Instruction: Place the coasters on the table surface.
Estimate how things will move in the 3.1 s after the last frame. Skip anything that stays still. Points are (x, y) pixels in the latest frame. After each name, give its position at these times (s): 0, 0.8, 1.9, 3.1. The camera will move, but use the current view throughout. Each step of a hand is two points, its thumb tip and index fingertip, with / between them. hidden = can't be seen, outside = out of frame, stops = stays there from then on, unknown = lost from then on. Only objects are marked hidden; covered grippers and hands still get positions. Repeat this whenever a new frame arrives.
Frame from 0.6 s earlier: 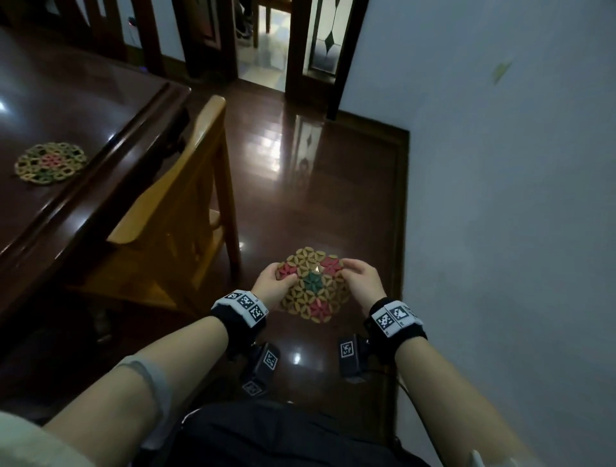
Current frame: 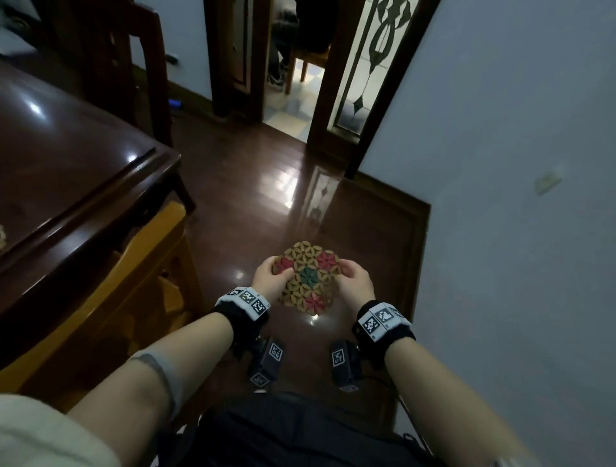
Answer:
round floral wooden coaster: (308, 277) (239, 140) (20, 92) (0, 92)
left hand: (293, 269)/(288, 262) (224, 136)/(212, 138) (1, 92)/outside (29, 91)/outside
right hand: (337, 276)/(335, 258) (260, 135)/(253, 126) (49, 85)/(35, 85) (69, 84)/(57, 83)

